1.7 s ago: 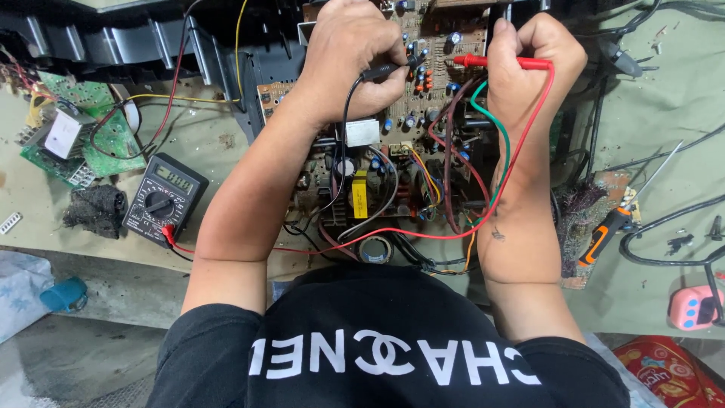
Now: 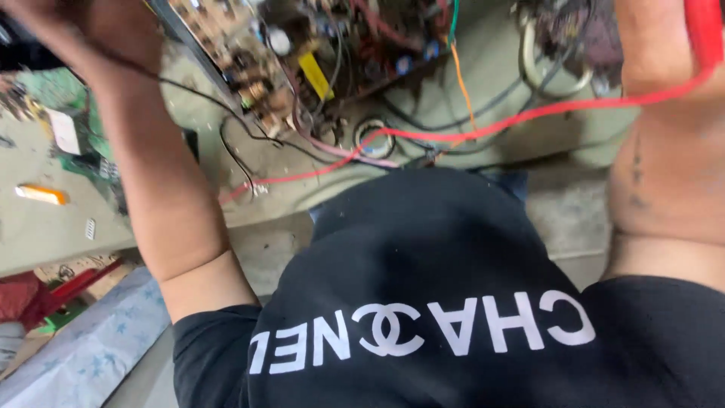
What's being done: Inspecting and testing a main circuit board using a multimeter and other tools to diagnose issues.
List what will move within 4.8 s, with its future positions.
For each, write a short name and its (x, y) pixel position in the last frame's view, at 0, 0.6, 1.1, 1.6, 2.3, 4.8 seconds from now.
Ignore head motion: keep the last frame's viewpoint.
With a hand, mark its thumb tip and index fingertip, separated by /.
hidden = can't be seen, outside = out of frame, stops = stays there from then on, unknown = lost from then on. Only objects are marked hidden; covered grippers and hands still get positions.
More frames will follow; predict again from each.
red multimeter probe with lead: (705, 28) hidden hidden (185, 120) (185, 120) hidden
black multimeter probe with lead: hidden hidden (165, 161) (173, 139) (192, 163) hidden
black power cord with taped splice: (425, 162) (425, 162) (425, 162) (425, 162) (394, 107) hidden
thin orange wire: (468, 104) (468, 104) (468, 104) (468, 104) (494, 102) (416, 136)

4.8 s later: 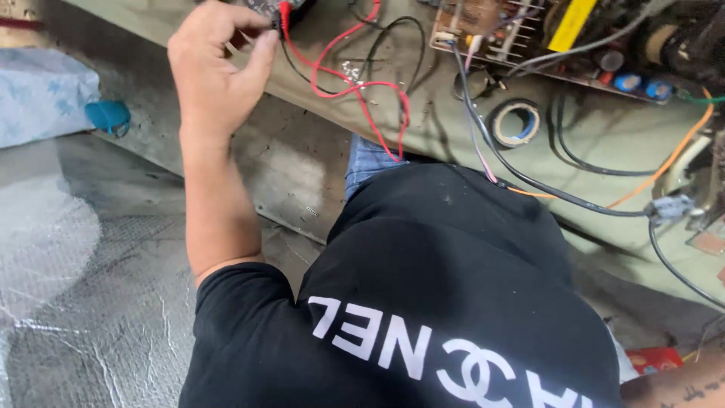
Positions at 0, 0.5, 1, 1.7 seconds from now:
black power cord with taped splice: hidden hidden (645, 220) (611, 224)
left hand: (266, 31)/(268, 31) (376, 98)/(369, 79) (340, 33)/(344, 32) (471, 100)/(453, 113)

